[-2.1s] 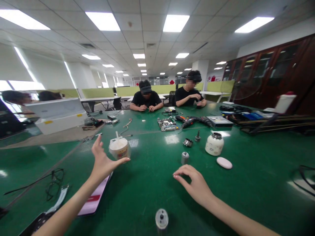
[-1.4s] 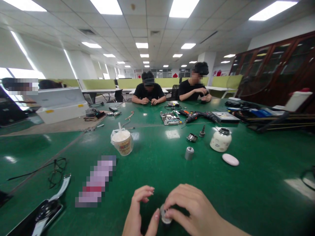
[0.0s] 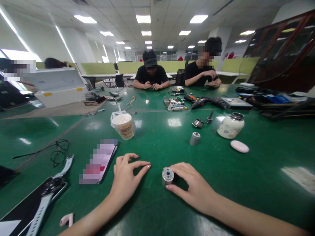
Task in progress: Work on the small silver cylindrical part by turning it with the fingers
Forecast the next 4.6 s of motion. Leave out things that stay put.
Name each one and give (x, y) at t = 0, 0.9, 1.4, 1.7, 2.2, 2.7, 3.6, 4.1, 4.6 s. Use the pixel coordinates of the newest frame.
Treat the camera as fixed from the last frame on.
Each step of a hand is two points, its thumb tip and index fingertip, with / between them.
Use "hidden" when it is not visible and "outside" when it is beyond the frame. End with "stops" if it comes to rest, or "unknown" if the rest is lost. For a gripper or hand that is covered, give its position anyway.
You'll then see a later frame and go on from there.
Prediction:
left hand: (147, 166)/(149, 164) (165, 173)/(170, 170) (171, 187)/(169, 167) (169, 184)/(168, 172) (169, 184)/(168, 171) (169, 185)/(170, 171) (168, 188)/(170, 167) (169, 178)/(176, 174) (151, 165)/(154, 162)
right hand: (169, 187)/(166, 174) (169, 186)/(166, 175) (176, 177)/(170, 165) (167, 175)/(164, 172) (181, 157)/(178, 155) (177, 162)/(174, 161) (170, 181)/(175, 171) (167, 189)/(166, 175) (168, 189)/(166, 176)

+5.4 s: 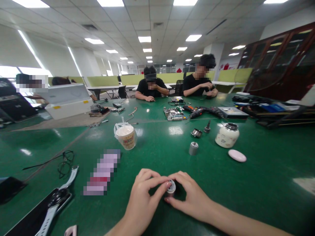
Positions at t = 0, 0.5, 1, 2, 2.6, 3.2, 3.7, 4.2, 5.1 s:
left hand: (169, 184)/(173, 181) (169, 186)/(173, 184) (168, 185)/(173, 184) (174, 195)/(174, 184) (174, 197)/(174, 183) (174, 197)/(173, 183) (166, 193)/(170, 179) (169, 183)/(173, 180) (169, 186)/(173, 182)
right hand: (168, 199)/(166, 186) (169, 199)/(166, 185) (169, 199)/(166, 186) (168, 185)/(166, 183) (181, 167)/(178, 159) (170, 185)/(166, 179) (171, 198)/(170, 177) (170, 199)/(167, 184) (171, 200)/(167, 184)

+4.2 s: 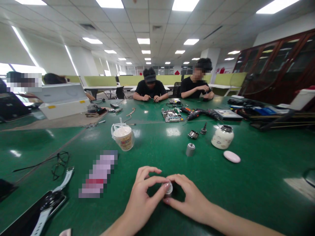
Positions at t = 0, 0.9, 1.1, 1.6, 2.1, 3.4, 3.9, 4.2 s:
left hand: (165, 184)/(169, 181) (166, 186)/(170, 182) (166, 186)/(171, 182) (166, 193)/(163, 170) (169, 197)/(168, 181) (169, 196)/(168, 182) (166, 185)/(169, 183) (161, 176)/(164, 174)
right hand: (166, 200)/(164, 185) (167, 201)/(164, 185) (168, 201)/(164, 185) (176, 193)/(168, 174) (169, 185)/(165, 177) (169, 185)/(166, 185) (168, 201)/(164, 186) (166, 200)/(166, 188)

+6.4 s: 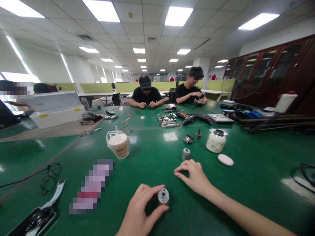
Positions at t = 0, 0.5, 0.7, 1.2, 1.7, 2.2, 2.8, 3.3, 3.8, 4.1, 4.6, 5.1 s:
left hand: (166, 206)/(165, 187) (167, 206)/(165, 188) (167, 207)/(166, 189) (167, 221)/(162, 178) (154, 182)/(157, 178) (145, 182)/(149, 179) (160, 192)/(165, 189) (165, 207)/(166, 193) stops
right hand: (175, 172)/(174, 172) (171, 175)/(171, 176) (165, 190)/(167, 194) (163, 212)/(164, 186) (161, 210)/(160, 194) (162, 210)/(160, 195) (161, 208)/(160, 193) (168, 200)/(162, 188) (172, 171)/(172, 170) (173, 175)/(172, 173) (163, 194)/(161, 193) (169, 188)/(170, 182)

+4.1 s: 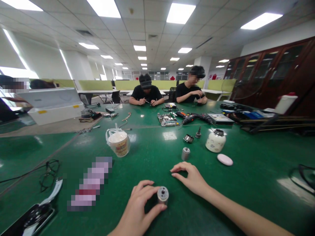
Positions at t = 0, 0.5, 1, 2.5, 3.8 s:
left hand: (164, 206)/(164, 192) (165, 205)/(166, 193) (164, 206)/(165, 193) (147, 185)/(149, 182) (151, 196)/(149, 213)
right hand: (173, 174)/(171, 172) (162, 193)/(161, 192) (169, 187)/(170, 181) (166, 208)/(159, 194) (167, 189)/(165, 187)

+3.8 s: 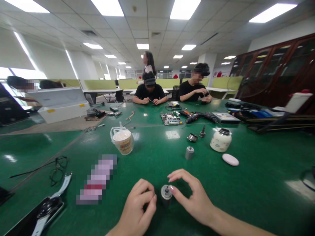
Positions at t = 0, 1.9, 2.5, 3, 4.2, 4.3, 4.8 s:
left hand: (155, 193)/(153, 210) (158, 189)/(156, 201) unknown

